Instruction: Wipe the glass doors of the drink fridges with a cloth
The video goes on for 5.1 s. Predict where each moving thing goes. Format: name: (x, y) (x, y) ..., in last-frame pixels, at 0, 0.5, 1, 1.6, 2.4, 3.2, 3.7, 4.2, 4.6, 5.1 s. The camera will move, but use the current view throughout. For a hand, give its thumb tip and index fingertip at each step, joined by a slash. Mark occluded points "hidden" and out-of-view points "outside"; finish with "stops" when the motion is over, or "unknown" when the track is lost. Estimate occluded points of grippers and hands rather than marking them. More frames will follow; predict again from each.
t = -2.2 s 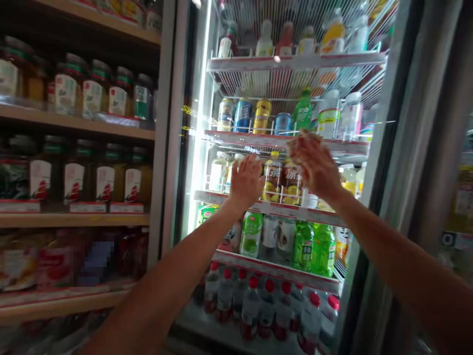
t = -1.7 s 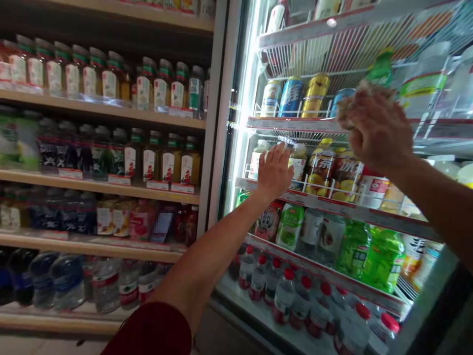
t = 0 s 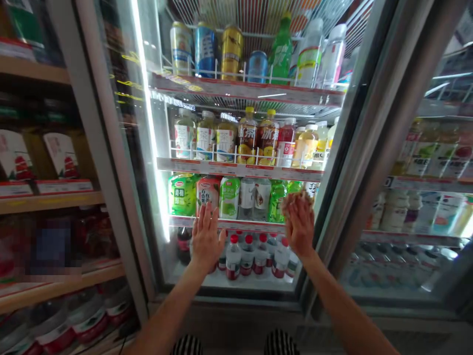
crumpled beige cloth: (296, 204) (319, 206) (309, 207) (255, 227) (232, 229) (200, 226) (169, 201) (151, 177) (155, 160) (197, 168)
left hand: (223, 228)/(219, 208) (223, 232)/(220, 211) (227, 235)/(225, 214) (220, 248)/(220, 228) (205, 240)/(202, 221) (170, 239)/(168, 221) (151, 238)/(145, 218) (139, 228)/(126, 208) (139, 219)/(125, 200) (162, 203)/(151, 183)
right hand: (288, 219)/(290, 206) (306, 222)/(314, 210) (297, 226)/(302, 212) (258, 238)/(249, 225) (235, 240)/(224, 230) (202, 236)/(190, 228) (173, 221)/(159, 211) (156, 199)/(144, 188) (162, 184)/(148, 172) (198, 188)/(186, 175)

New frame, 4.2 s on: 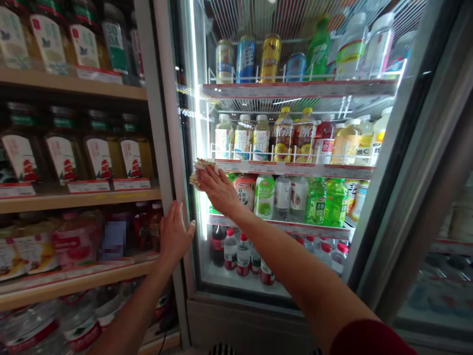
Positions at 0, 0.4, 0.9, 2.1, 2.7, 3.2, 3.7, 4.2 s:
crumpled beige cloth: (203, 174) (208, 158) (245, 164) (317, 174) (332, 180) (346, 184) (349, 189) (355, 198)
left hand: (192, 220)/(182, 202) (193, 212)/(182, 194) (213, 198)/(204, 179) (262, 189)/(255, 168) (263, 189)/(257, 168) (264, 189)/(257, 168) (278, 212)/(278, 190) (276, 215)/(278, 194)
right hand: (207, 194)/(198, 184) (213, 180)/(202, 169) (245, 184)/(236, 171) (313, 193)/(311, 175) (326, 197)/(329, 179) (334, 202)/(340, 184) (335, 204)/(342, 186) (339, 213)/(347, 196)

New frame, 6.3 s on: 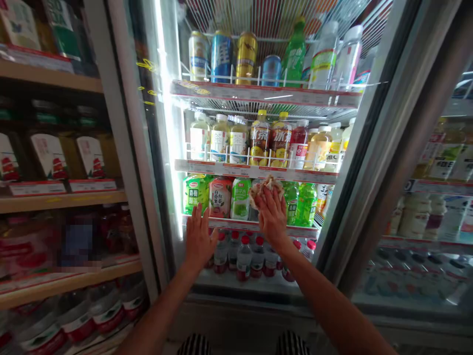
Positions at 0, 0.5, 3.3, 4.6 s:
crumpled beige cloth: (266, 191) (227, 215) hidden (348, 183)
left hand: (216, 228)/(209, 209) (201, 224)/(193, 206) (280, 277)/(282, 260) (265, 204)/(269, 184)
right hand: (260, 214)/(256, 200) (233, 226)/(222, 217) unknown

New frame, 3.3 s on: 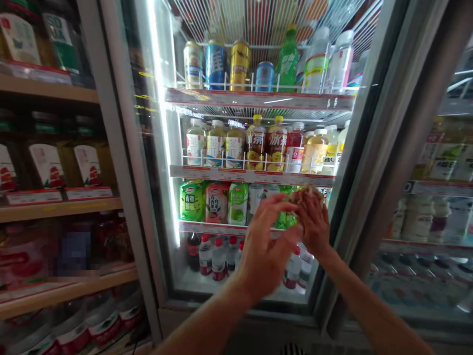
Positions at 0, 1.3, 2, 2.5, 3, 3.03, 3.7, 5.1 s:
crumpled beige cloth: hidden (344, 186) (313, 179) (322, 161) (326, 150) (330, 149) (274, 149) (216, 128)
left hand: (273, 286)/(276, 268) (260, 209)/(264, 188) (257, 189)/(259, 168) (256, 191)/(259, 170) (253, 193)/(256, 172) (253, 192)/(256, 171) (277, 164)/(279, 151) (217, 145)/(221, 126)

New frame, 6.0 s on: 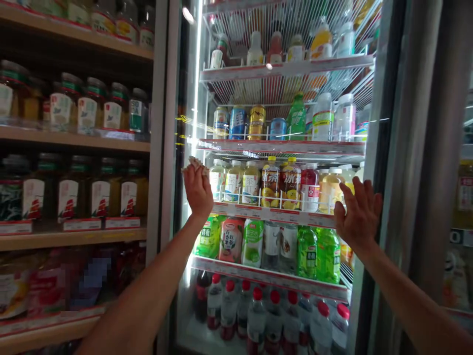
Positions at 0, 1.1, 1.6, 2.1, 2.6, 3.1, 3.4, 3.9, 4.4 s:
crumpled beige cloth: (196, 169) (243, 177) (256, 181) (266, 190) (270, 174) (230, 155) (279, 187) (233, 173) (189, 171)
left hand: (217, 182)/(216, 167) (243, 189)/(247, 174) (251, 193)/(257, 179) (254, 198)/(265, 186) (259, 187)/(273, 178) (240, 173)/(248, 160) (263, 195)/(277, 185) (237, 190)/(244, 177) (211, 186)/(212, 171)
right hand: (336, 203)/(342, 184) (337, 204)/(342, 185) (338, 204)/(342, 184) (336, 202)/(342, 182) (335, 194)/(337, 175) stops

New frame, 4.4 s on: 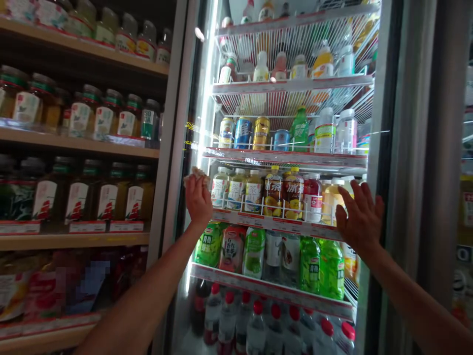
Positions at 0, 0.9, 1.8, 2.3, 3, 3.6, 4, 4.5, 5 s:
crumpled beige cloth: (196, 178) (210, 167) (268, 153) (340, 156) (338, 191) (286, 200) (269, 207) (250, 209) (196, 191)
left hand: (216, 193)/(217, 179) (225, 178)/(225, 164) (278, 172)/(285, 157) (341, 177)/(354, 163) (331, 209)/(349, 196) (282, 212)/(294, 199) (264, 219)/(278, 210) (244, 221)/(253, 209) (213, 208)/(215, 194)
right hand: (337, 207)/(340, 187) (338, 207)/(340, 188) (353, 213)/(359, 191) (405, 223)/(408, 200) (387, 226)/(389, 203) (326, 218)/(328, 198) (316, 220)/(315, 201) (296, 222)/(293, 204) (297, 223)/(291, 204)

